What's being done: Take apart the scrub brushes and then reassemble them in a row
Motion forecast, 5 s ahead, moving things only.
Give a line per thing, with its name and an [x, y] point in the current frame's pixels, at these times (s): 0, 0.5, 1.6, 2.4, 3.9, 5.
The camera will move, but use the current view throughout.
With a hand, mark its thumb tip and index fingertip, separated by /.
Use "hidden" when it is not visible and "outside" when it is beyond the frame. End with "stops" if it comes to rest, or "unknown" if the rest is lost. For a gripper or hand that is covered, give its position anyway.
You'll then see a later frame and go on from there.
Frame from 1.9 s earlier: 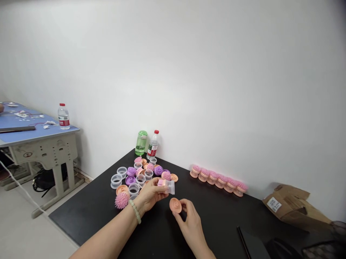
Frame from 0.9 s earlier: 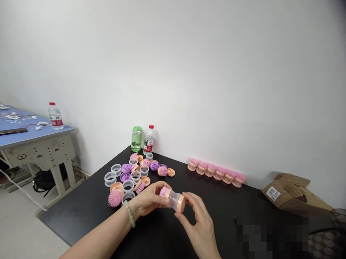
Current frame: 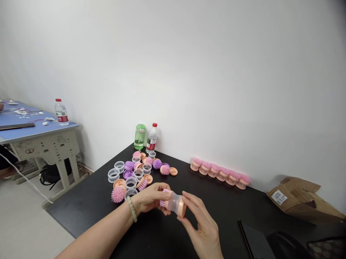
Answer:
pink bristle brush head: [165, 199] [163, 204] [169, 194] [169, 195] [261, 187] hidden
clear plastic brush body: [174, 203] [172, 205] [178, 201] [178, 203] [257, 192] hidden
peach round brush cap: [182, 207] [180, 209] [184, 205] [183, 208] [253, 194] hidden
left hand: [173, 195]/[169, 197] [173, 188]/[172, 208] [177, 210]/[173, 192] [176, 213]/[174, 192] unknown
right hand: [185, 211]/[181, 199] [186, 213]/[178, 204] [184, 209]/[183, 196] [180, 212]/[185, 199] [259, 182]/[265, 181] unknown

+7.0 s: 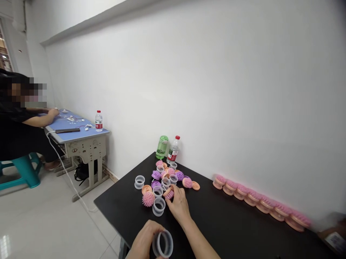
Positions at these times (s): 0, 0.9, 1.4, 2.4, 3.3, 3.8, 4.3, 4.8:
clear plastic brush body: [163, 244] [196, 207] [198, 213] [203, 214] [202, 213] [201, 215] [199, 218] [198, 220]
pink bristle brush head: [169, 193] [214, 215] [212, 218] [215, 224] [217, 219] [216, 220] [213, 220] [209, 222]
left hand: [167, 254]/[165, 234] [204, 217]/[204, 200] [211, 223]/[205, 208] [217, 231]/[209, 199] [206, 206]/[203, 196] [205, 204]/[204, 206] [214, 232]/[208, 211] [204, 222]/[208, 211]
right hand: [170, 198]/[168, 187] [214, 218]/[215, 207] [210, 222]/[211, 206] [217, 213]/[211, 221] [210, 220]/[213, 210] [211, 221]/[213, 211] [210, 220]/[214, 210] [205, 223]/[209, 212]

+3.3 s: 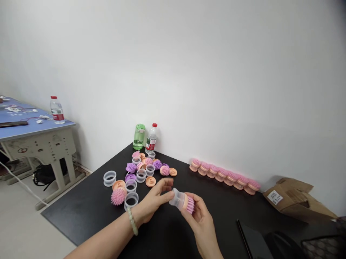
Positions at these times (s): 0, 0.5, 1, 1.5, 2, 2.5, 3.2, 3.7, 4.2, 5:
clear plastic brush body: [177, 199] [176, 202] [173, 205] [172, 207] [163, 183] [152, 167] [180, 203] [181, 203] [179, 206] [184, 208]
pink bristle brush head: [189, 204] [188, 206] [185, 206] [181, 208] [158, 176] [142, 169] [169, 198] [170, 198] [171, 201] [175, 200]
peach round brush cap: [151, 181] [151, 181] [151, 181] [151, 181] [151, 182] [151, 183] [187, 208] [187, 205] [187, 208] [190, 213]
left hand: [177, 196]/[176, 185] [176, 194]/[177, 194] [184, 219]/[180, 199] [177, 210]/[180, 198] [165, 185]/[161, 175] [157, 174]/[151, 164] [181, 216]/[173, 194] [182, 216]/[174, 195] [180, 204]/[174, 202] [184, 221]/[180, 190]
right hand: [182, 207]/[185, 196] [182, 208]/[186, 197] [182, 206]/[187, 195] [178, 210]/[182, 197] [178, 199]/[184, 187] [153, 185]/[151, 181] [187, 212]/[184, 193] [183, 211]/[186, 195] [187, 213]/[184, 202] [189, 201]/[181, 208]

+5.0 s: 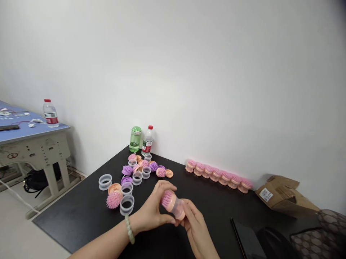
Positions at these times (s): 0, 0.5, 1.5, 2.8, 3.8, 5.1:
clear plastic brush body: [178, 208] [178, 206] [177, 202] [181, 173] [182, 166] [182, 166]
pink bristle brush head: [169, 200] [168, 202] [170, 199] [182, 169] [183, 162] [183, 162]
peach round brush cap: [183, 213] [184, 208] [185, 204] [180, 176] [181, 168] [181, 168]
pink bristle brush head: [161, 172] [161, 172] [161, 172] [161, 172] [159, 173] [143, 182]
clear plastic brush body: [146, 172] [146, 172] [146, 172] [146, 172] [146, 172] [159, 186]
left hand: [179, 221]/[175, 191] [178, 217]/[174, 195] [178, 201]/[173, 204] [179, 218]/[182, 203] unknown
right hand: [183, 201]/[176, 208] [183, 204]/[180, 199] [180, 203]/[182, 200] [181, 173]/[183, 175] [160, 178]/[159, 169] [165, 188]/[166, 192]

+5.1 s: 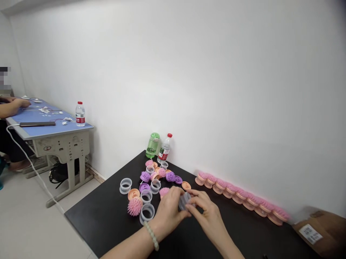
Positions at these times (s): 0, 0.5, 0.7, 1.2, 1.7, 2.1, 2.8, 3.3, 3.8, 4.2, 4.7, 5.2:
pink bristle brush head: [164, 192] [177, 198] [183, 201] [212, 225] [215, 233] [214, 234] [220, 234] [218, 227] [216, 230] [214, 235] [214, 234] [213, 231]
clear plastic brush body: [184, 201] [177, 190] [174, 187] [195, 219] [197, 227] [198, 229] [202, 225] [202, 221] [200, 220] [198, 225] [198, 222] [198, 221]

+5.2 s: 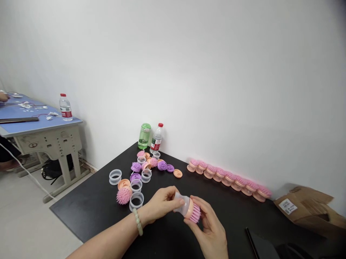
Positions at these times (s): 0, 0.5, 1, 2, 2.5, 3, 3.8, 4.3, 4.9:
pink bristle brush head: [194, 212] [191, 215] [196, 215] [192, 210] [177, 196] [166, 185] [165, 181] [171, 187] [177, 198]
clear plastic brush body: [182, 204] [179, 208] [184, 208] [180, 207] [174, 199] [169, 192] [172, 187] [180, 196] [187, 208]
peach round brush cap: [178, 173] [178, 173] [178, 173] [178, 173] [178, 173] [178, 173] [183, 191] [188, 212] [191, 213]
left hand: [187, 201]/[179, 203] [185, 199]/[175, 208] [187, 222]/[189, 205] [188, 209]/[180, 203] unknown
right hand: [188, 216]/[191, 202] [187, 217]/[187, 204] [194, 207]/[188, 206] [188, 213]/[193, 199] unknown

